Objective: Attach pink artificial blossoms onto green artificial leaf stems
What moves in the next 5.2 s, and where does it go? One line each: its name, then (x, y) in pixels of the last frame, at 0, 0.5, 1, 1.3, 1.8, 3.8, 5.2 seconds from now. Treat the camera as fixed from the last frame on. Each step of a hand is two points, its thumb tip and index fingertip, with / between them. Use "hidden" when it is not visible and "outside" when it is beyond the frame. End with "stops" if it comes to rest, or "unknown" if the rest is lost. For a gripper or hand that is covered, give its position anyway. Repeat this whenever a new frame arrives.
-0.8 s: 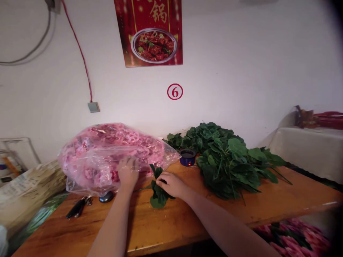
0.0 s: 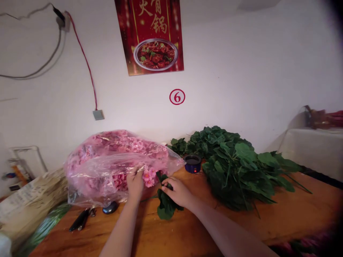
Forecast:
bunch of pink artificial blossoms: (149, 176) (156, 173) (163, 171) (165, 171) (169, 175) (180, 167) (173, 174)
right hand: (164, 187)/(162, 185) (161, 191)/(159, 182) (172, 171)/(168, 167) (178, 168)/(175, 169) (180, 168)/(177, 173) (183, 165)/(183, 168) (178, 172)/(179, 178)

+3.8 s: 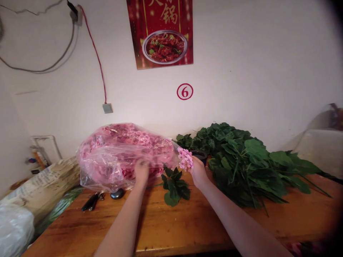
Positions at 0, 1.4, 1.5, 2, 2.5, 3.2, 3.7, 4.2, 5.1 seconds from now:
bunch of pink artificial blossoms: (185, 159) (177, 165) (177, 167) (177, 168) (175, 163) (177, 167) (177, 167) (181, 167) (179, 173)
right hand: (188, 158)/(188, 160) (183, 164)/(183, 170) (183, 164)/(184, 170) (181, 164)/(182, 170) (183, 159)/(181, 162) (175, 174)/(179, 152) (179, 165)/(176, 168) (182, 160)/(180, 161) (177, 163)/(174, 168)

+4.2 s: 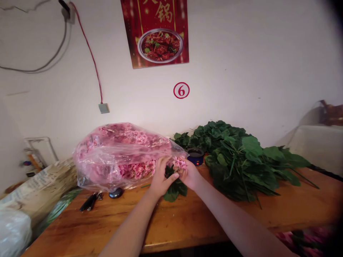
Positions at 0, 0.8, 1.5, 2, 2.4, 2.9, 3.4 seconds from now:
bunch of pink artificial blossoms: (178, 165) (176, 170) (172, 170) (173, 172) (166, 168) stops
left hand: (177, 174)/(174, 158) (169, 164)/(174, 167) (167, 161)/(174, 162) (172, 164)/(173, 165) (164, 160)/(164, 162) (168, 162)/(171, 165) (165, 160)/(165, 166)
right hand: (180, 158)/(177, 159) (174, 161)/(172, 166) (172, 163)/(168, 162) (172, 165)/(170, 165) (169, 169)/(169, 168) (166, 173)/(167, 167) (166, 172)/(165, 169)

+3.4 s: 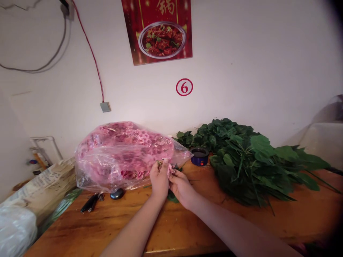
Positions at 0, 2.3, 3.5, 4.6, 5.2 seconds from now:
green artificial leaf stem: (173, 196) (173, 196) (176, 187) (181, 182) (181, 182)
bunch of pink artificial blossoms: (169, 170) (168, 168) (181, 159) (208, 152) (206, 152)
left hand: (167, 161)/(167, 167) (165, 161)/(168, 171) (161, 161)/(167, 156) (172, 163)/(177, 168) (174, 163)/(178, 170)
right hand: (168, 174)/(167, 171) (173, 165)/(167, 170) (182, 162)/(185, 161) (210, 146)/(212, 152) (208, 147)/(209, 151)

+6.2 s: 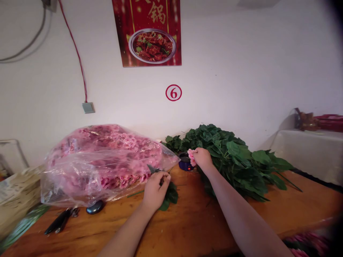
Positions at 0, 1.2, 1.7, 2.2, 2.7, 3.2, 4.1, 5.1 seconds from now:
green artificial leaf stem: (168, 192) (163, 192) (159, 203) stops
bunch of pink artificial blossoms: (192, 157) (189, 158) (179, 167) (179, 169) (179, 169) (179, 169) (179, 181) (176, 185)
left hand: (170, 178)/(171, 177) (168, 182)/(167, 186) (167, 184)/(166, 184) (165, 182)/(164, 185) (165, 181)/(165, 184) (165, 181)/(164, 185) (164, 185)/(165, 188) (162, 188)/(165, 190)
right hand: (192, 150)/(195, 157) (191, 155)/(193, 158) (180, 165)/(182, 166) (180, 167)/(180, 168) (180, 167)/(180, 168) (179, 168)/(181, 169) (172, 182)/(172, 181) (172, 185)/(172, 184)

